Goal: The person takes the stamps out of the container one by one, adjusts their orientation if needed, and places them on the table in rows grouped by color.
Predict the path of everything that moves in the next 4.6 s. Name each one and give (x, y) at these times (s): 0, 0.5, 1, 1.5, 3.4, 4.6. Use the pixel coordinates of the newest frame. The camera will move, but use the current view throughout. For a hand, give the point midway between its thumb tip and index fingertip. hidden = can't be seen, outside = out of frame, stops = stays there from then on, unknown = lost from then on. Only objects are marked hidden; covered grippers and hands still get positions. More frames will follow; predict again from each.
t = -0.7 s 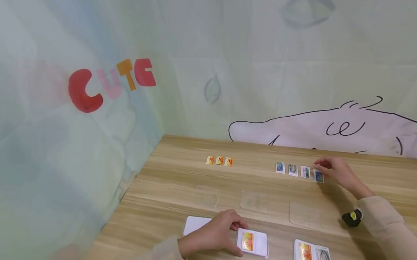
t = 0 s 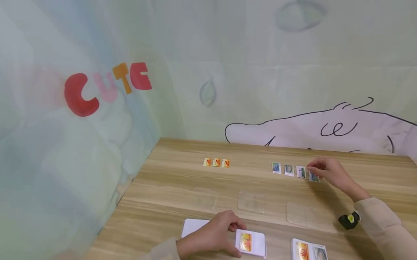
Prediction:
right hand: (297, 166) (291, 171) (285, 175) (280, 178) (257, 207) (246, 221)

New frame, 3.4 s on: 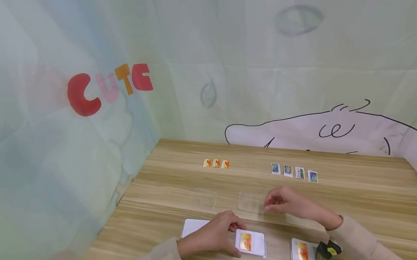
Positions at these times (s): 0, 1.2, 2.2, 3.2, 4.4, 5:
right hand: (257, 207) (246, 220) (242, 230) (240, 233) stops

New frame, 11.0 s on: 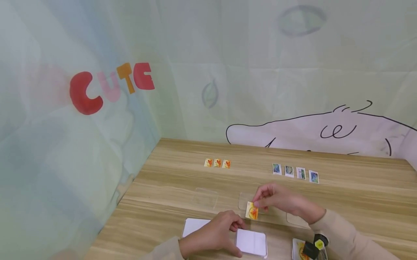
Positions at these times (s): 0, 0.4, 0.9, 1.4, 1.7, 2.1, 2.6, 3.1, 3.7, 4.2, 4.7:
orange and yellow stamp: (252, 211) (251, 203) (248, 196) (247, 187) (246, 182) (245, 178) (244, 174) (243, 172) (241, 168) (240, 166) (238, 166)
right hand: (245, 203) (245, 195) (242, 188) (240, 180) (239, 175) (238, 172) (237, 169) (236, 166) (234, 164) (233, 161) (232, 161)

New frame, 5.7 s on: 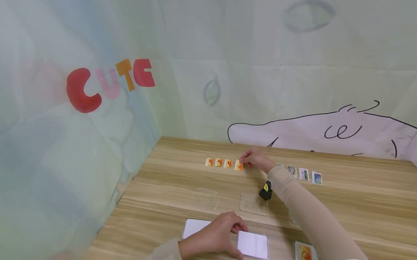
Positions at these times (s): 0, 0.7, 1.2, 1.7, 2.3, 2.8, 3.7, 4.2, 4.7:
left hand: (237, 243) (237, 243) (237, 243) (237, 243) (237, 243) (237, 243) (240, 238) (251, 235) (262, 239)
right hand: (232, 161) (231, 161) (231, 162) (231, 162) (231, 161) (233, 158) (242, 159) (247, 163) (253, 168)

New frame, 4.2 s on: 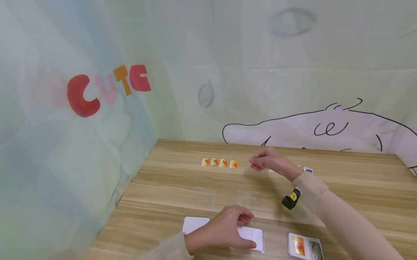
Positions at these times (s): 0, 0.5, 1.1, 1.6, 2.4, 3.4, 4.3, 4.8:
left hand: (246, 229) (256, 232) (266, 233) (274, 235) (284, 236) (291, 238) stops
right hand: (242, 161) (247, 165) (256, 171) (266, 179) (290, 190) (314, 212) (313, 222) (309, 224)

